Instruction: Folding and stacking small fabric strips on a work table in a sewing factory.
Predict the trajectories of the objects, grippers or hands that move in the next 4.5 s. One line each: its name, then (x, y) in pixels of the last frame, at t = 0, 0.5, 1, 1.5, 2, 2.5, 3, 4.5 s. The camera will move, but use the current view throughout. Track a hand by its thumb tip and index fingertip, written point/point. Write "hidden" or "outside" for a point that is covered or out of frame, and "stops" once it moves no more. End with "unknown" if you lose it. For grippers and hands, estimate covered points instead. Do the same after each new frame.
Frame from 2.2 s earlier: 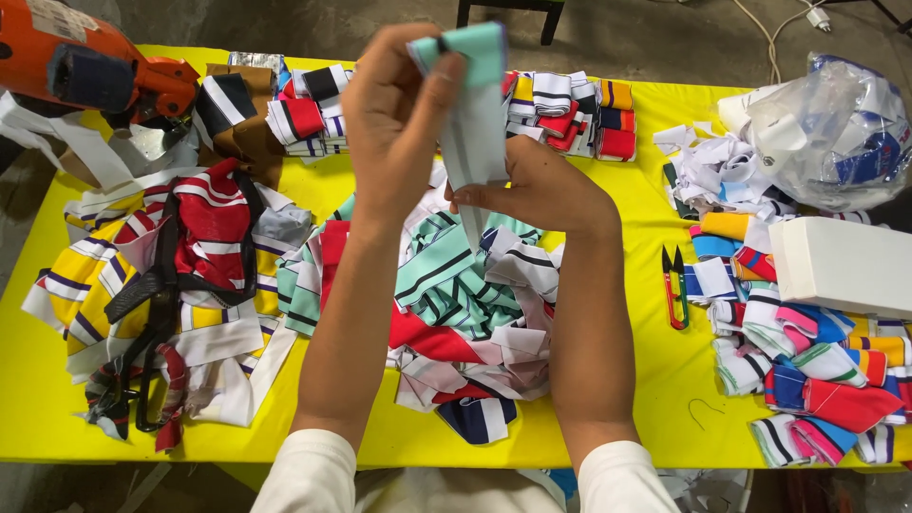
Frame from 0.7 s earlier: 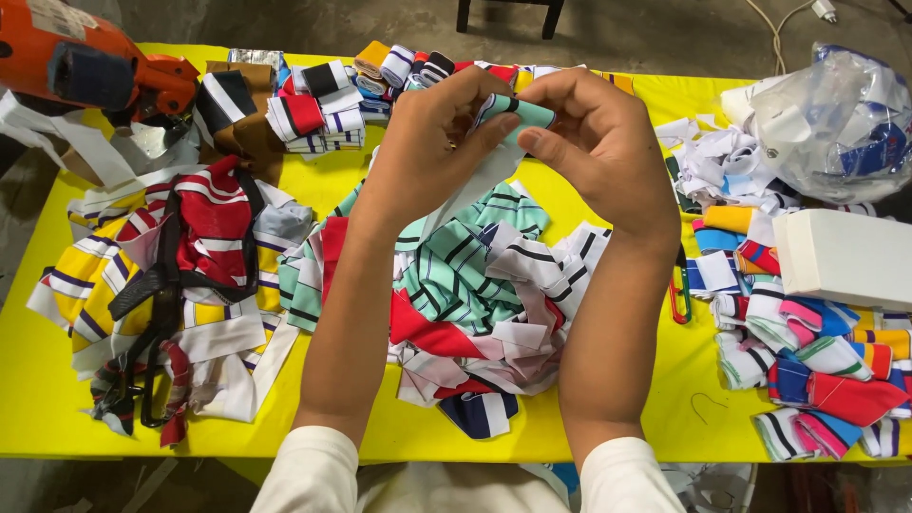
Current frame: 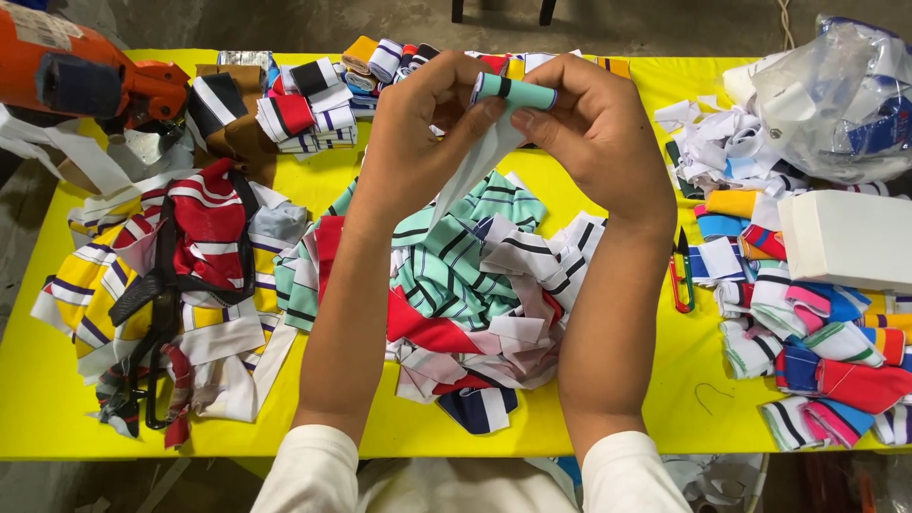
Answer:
mint green strip with black stripe: (510, 100) (500, 109) (493, 112) (492, 95) (495, 80) (616, 53) (561, 69) (496, 98)
left hand: (503, 105)/(489, 98) (479, 100)/(486, 88) (455, 75)/(484, 73) (491, 95)/(489, 78) (492, 98)/(487, 86) (487, 139)/(489, 97) (484, 118)/(478, 62) (495, 110)/(494, 82)
right hand: (509, 116)/(511, 99) (514, 98)/(516, 83) (529, 86)/(513, 91) (501, 100)/(502, 87) (503, 91)/(509, 77) (677, 29)/(685, 25) (567, 81)/(571, 67) (512, 99)/(514, 84)

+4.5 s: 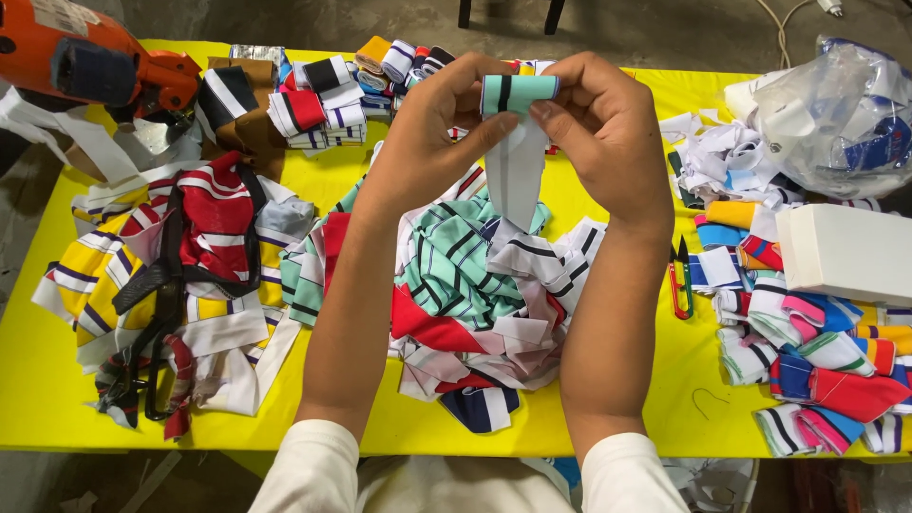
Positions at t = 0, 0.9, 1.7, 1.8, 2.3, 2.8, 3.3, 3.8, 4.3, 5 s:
mint green strip with black stripe: (517, 105) (527, 113) (454, 64) (432, 61) (275, 45) (234, 47) (477, 99) (511, 76) (608, 68) (523, 112)
left hand: (517, 117)/(518, 90) (505, 89)/(524, 75) (439, 45)/(441, 34) (406, 36)/(409, 32) (187, 24)/(188, 13) (154, 33)/(152, 19) (473, 93)/(472, 84) (511, 103)/(493, 65) (491, 130)/(484, 103) (526, 124)/(525, 108)
right hand: (533, 106)/(535, 92) (542, 93)/(561, 74) (443, 123)/(449, 129) (429, 139)/(438, 145) (475, 151)/(477, 175) (528, 135)/(516, 141) (498, 120)/(492, 76) (516, 84)/(515, 71) (656, 60)/(658, 59) (532, 120)/(525, 105)

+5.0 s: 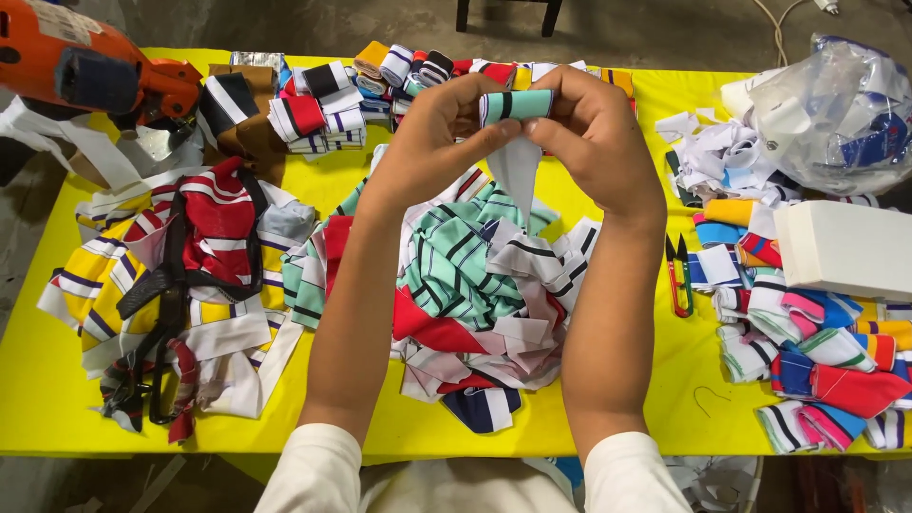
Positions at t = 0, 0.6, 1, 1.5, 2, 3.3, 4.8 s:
mint green strip with black stripe: (516, 114) (520, 111) (518, 131) (529, 114) (515, 93) (521, 124) (506, 84)
left hand: (519, 126)/(518, 109) (501, 107)/(509, 104) (490, 118)/(524, 106) (517, 111)/(501, 120) (510, 105)/(508, 87) (507, 99)/(517, 91) (502, 88)/(503, 78)
right hand: (525, 121)/(518, 106) (528, 109)/(532, 96) (572, 87)/(535, 103) (538, 95)/(549, 68) (519, 99)/(516, 84) (534, 105)/(543, 87) (515, 90)/(514, 81)

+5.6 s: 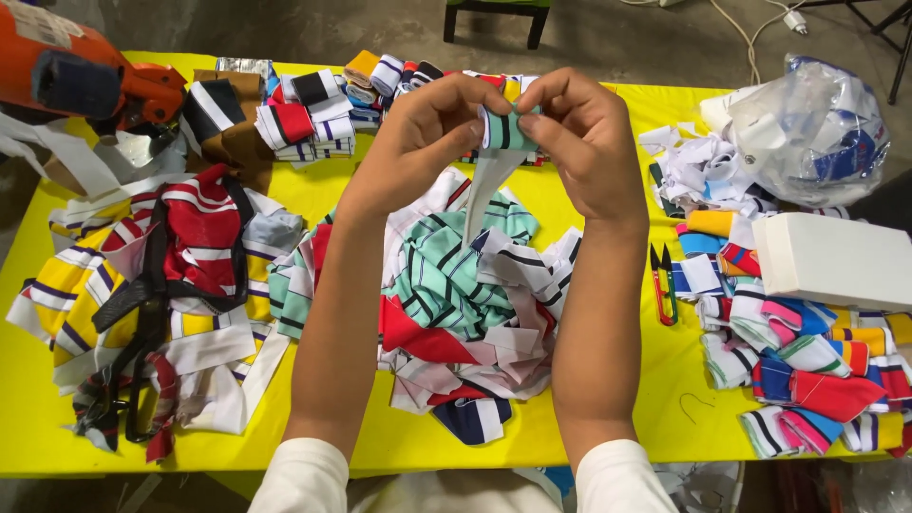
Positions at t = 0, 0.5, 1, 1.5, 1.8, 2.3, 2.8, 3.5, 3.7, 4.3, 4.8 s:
mint green strip with black stripe: (506, 135) (501, 120) (486, 102) (519, 132) (516, 127) (486, 101) (506, 113) (486, 101) (433, 58) (438, 71) (544, 70)
left hand: (480, 125)/(504, 114) (489, 108)/(493, 105) (483, 94)/(482, 89) (481, 116)/(496, 116) (471, 98)/(491, 89) (470, 92)/(471, 85) (485, 112)/(486, 98) (481, 96)/(471, 111) (426, 58)/(422, 58) (429, 65)/(425, 56) (496, 104)/(491, 61)
right hand: (523, 120)/(519, 110) (513, 110)/(518, 86) (492, 115)/(488, 99) (558, 122)/(532, 101) (537, 110)/(535, 99) (500, 117)/(499, 91) (518, 105)/(522, 86) (509, 90)/(512, 58) (442, 105)/(434, 98) (478, 90)/(478, 71) (557, 68)/(569, 52)

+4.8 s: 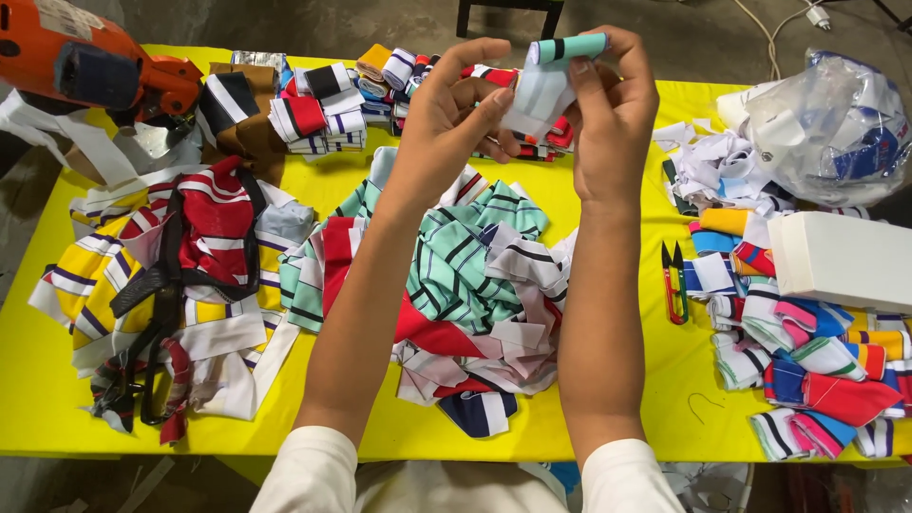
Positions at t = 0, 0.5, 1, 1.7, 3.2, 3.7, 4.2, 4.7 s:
mint green strip with black stripe: (561, 63) (528, 102) (505, 79) (510, 93) (618, 121) stops
white strip with black stripe: (524, 258) (524, 258) (524, 258) (524, 258) (524, 258) (524, 258) (524, 258) (506, 266)
left hand: (511, 96)/(507, 53) (507, 88)/(517, 86) (497, 81)/(496, 77) (509, 85)/(511, 79) (486, 105)/(491, 95) (468, 96)/(475, 90) (461, 79)/(466, 80) (459, 164)/(462, 138)
right hand: (574, 61)/(587, 44) (559, 97)/(543, 79) (522, 96)/(515, 77) (520, 90)/(531, 67) (632, 123)/(640, 111) (593, 103)/(607, 80) (662, 55)/(649, 52) (470, 252)/(448, 222)

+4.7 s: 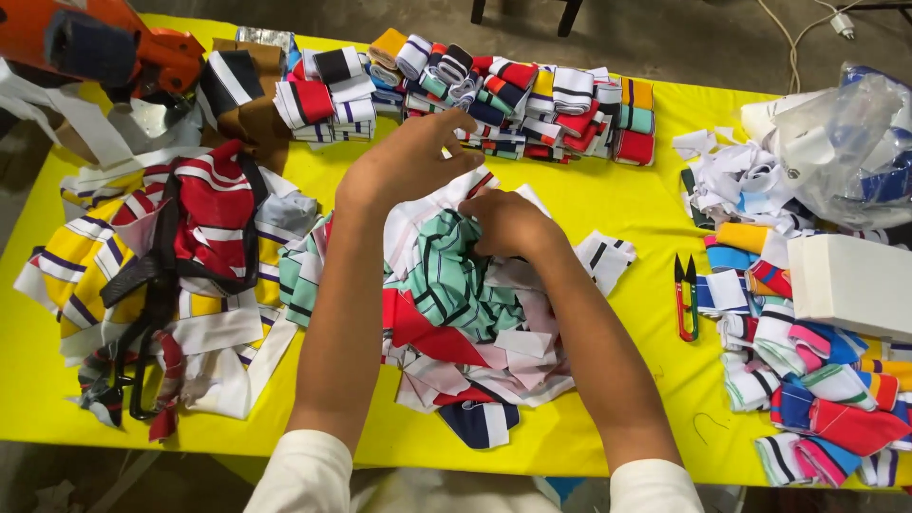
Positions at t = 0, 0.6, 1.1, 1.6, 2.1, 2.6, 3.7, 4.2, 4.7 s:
white strip with black stripe: (516, 268) (552, 265) (553, 205) (507, 104) (590, 197) (619, 115) (563, 234) stops
navy and orange fabric piece: hidden hidden (521, 113) (314, 22) (397, 149) (459, 245) stops
red and white fabric strip: hidden hidden (576, 307) (576, 307) (576, 307) (576, 307) (576, 307) (622, 258) (596, 126)
left hand: (474, 160)/(478, 133) (490, 169)/(494, 135) (545, 148)/(541, 132) (327, 4)/(367, 22) (585, 228)/(590, 151) (423, 128)/(423, 136) (532, 192)/(498, 138) (604, 237)/(605, 249) (512, 122)/(525, 57)
right hand: (478, 249)/(457, 217) (512, 251)/(512, 224) (563, 127)/(575, 91) (629, 102)/(623, 117) (592, 167)/(587, 179) (875, 77)/(846, 109) (678, 126)/(691, 106) (680, 134)/(682, 116) (671, 96)/(704, 95)

